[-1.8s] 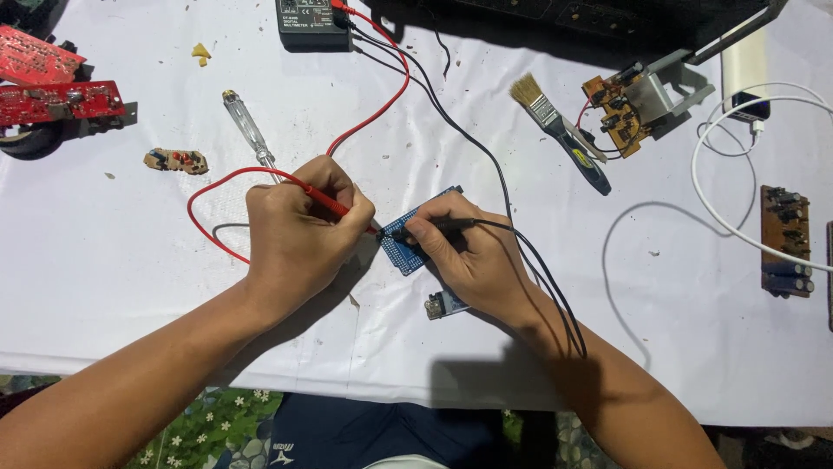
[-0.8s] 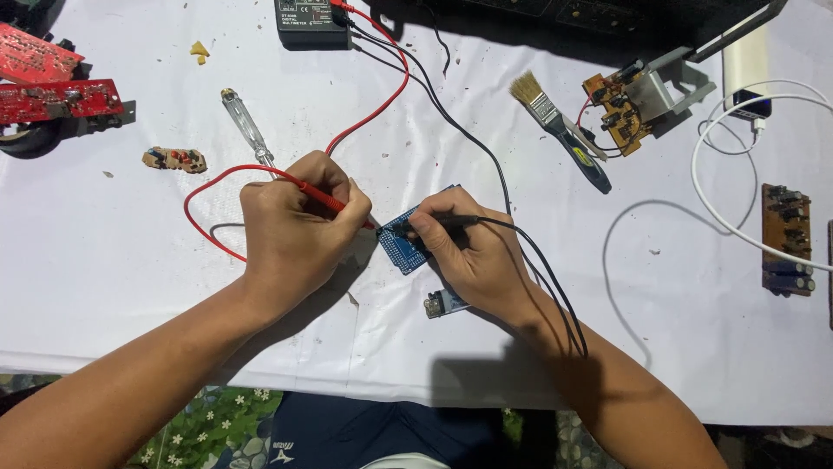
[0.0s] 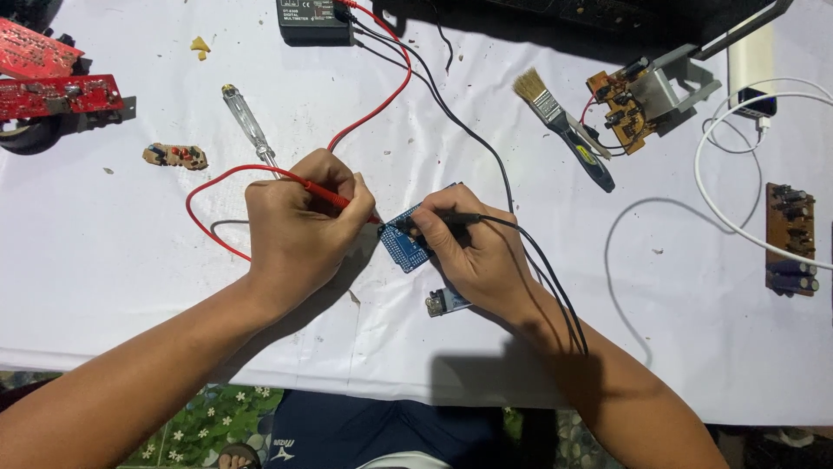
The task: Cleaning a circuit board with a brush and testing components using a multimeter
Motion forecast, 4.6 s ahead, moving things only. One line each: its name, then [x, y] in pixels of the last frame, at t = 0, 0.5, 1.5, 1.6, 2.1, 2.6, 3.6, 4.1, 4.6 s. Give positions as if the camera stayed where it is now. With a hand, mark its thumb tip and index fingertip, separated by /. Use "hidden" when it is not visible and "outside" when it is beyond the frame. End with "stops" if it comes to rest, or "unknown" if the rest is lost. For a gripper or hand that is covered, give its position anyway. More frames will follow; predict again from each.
black multimeter probe: [446, 219] [445, 220] [453, 216] [454, 216] [452, 216] [451, 217] [457, 212] [457, 212] [472, 207]
left hand: [360, 183]/[354, 203] [361, 184]/[355, 201] [370, 181]/[360, 208] [370, 177]/[359, 204] [366, 181]/[357, 202] [365, 181]/[356, 204] [383, 176]/[368, 201] stops
right hand: [420, 206]/[417, 216] [421, 207]/[417, 217] [430, 200]/[427, 212] [432, 200]/[427, 212] [427, 201]/[424, 214] [425, 202]/[423, 214] [434, 199]/[429, 211] [433, 197]/[430, 210] [447, 195]/[438, 208]

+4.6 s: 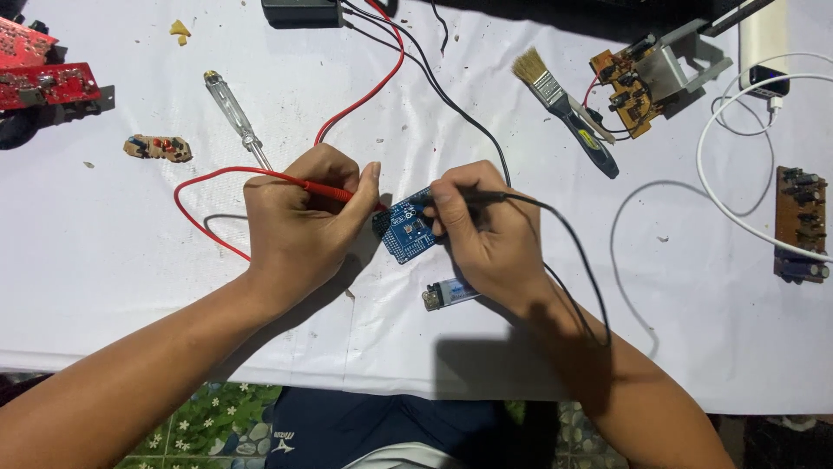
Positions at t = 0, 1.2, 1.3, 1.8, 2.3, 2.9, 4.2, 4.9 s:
red multimeter probe: [336, 194] [341, 189] [341, 189] [353, 190] [350, 187] [349, 188] [358, 188] [355, 185]
left hand: [377, 165]/[363, 191] [382, 161]/[367, 187] [381, 161]/[366, 188] [393, 165]/[376, 192] [391, 161]/[378, 184] [388, 163]/[376, 185] [393, 161]/[373, 198] [392, 158]/[371, 194]

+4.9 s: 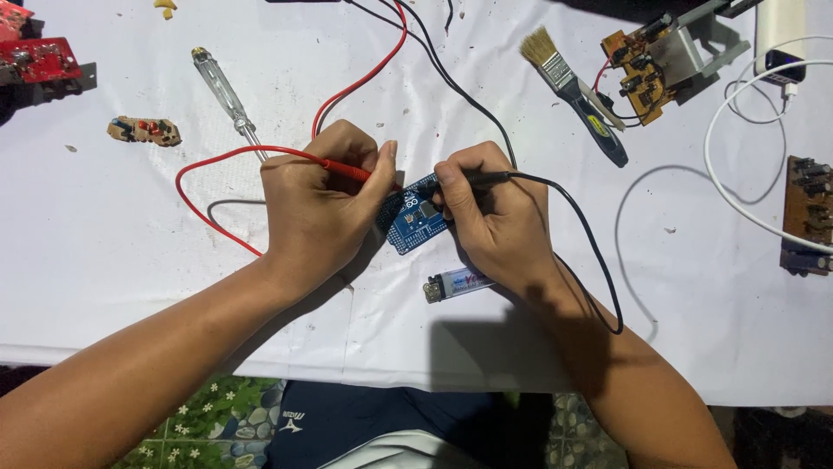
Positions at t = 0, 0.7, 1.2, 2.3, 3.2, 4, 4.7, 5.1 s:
red multimeter probe: [354, 173] [351, 171] [352, 168] [358, 164] [361, 165] [366, 166] [381, 160] [369, 158]
black multimeter probe: [471, 180] [472, 178] [479, 177] [485, 174] [484, 173] [498, 169] stops
left hand: [393, 145]/[371, 183] [382, 142]/[360, 182] [386, 140]/[365, 176] [402, 138]/[378, 172] [403, 139]/[382, 173] [409, 140]/[387, 173] [419, 134]/[399, 167] [406, 131]/[388, 170]
right hand: [444, 171]/[443, 178] [443, 167]/[442, 175] [452, 166]/[446, 174] [457, 163]/[453, 171] [457, 161]/[453, 169] [473, 154]/[467, 164] stops

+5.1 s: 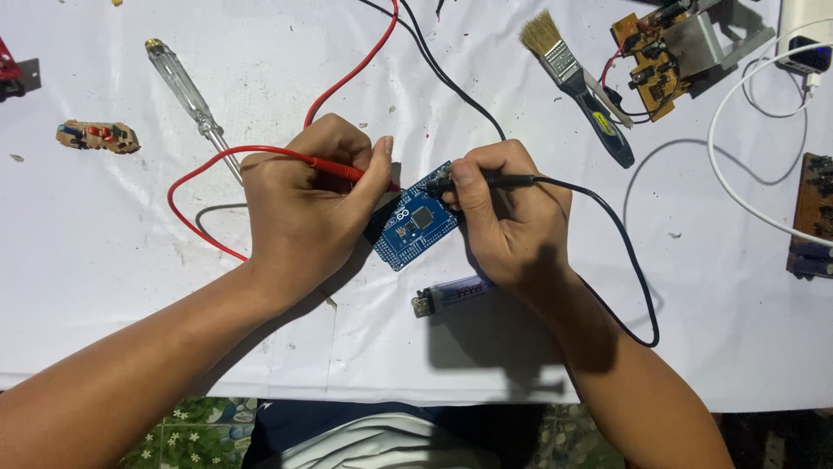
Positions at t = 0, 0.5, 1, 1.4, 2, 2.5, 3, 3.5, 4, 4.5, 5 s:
left hand: [386, 140]/[366, 185] [397, 143]/[373, 183] [394, 142]/[373, 182] [395, 143]/[371, 185] [395, 142]/[371, 182] [396, 135]/[374, 179] [398, 137]/[374, 178] [399, 138]/[373, 181] [401, 135]/[376, 177] stops

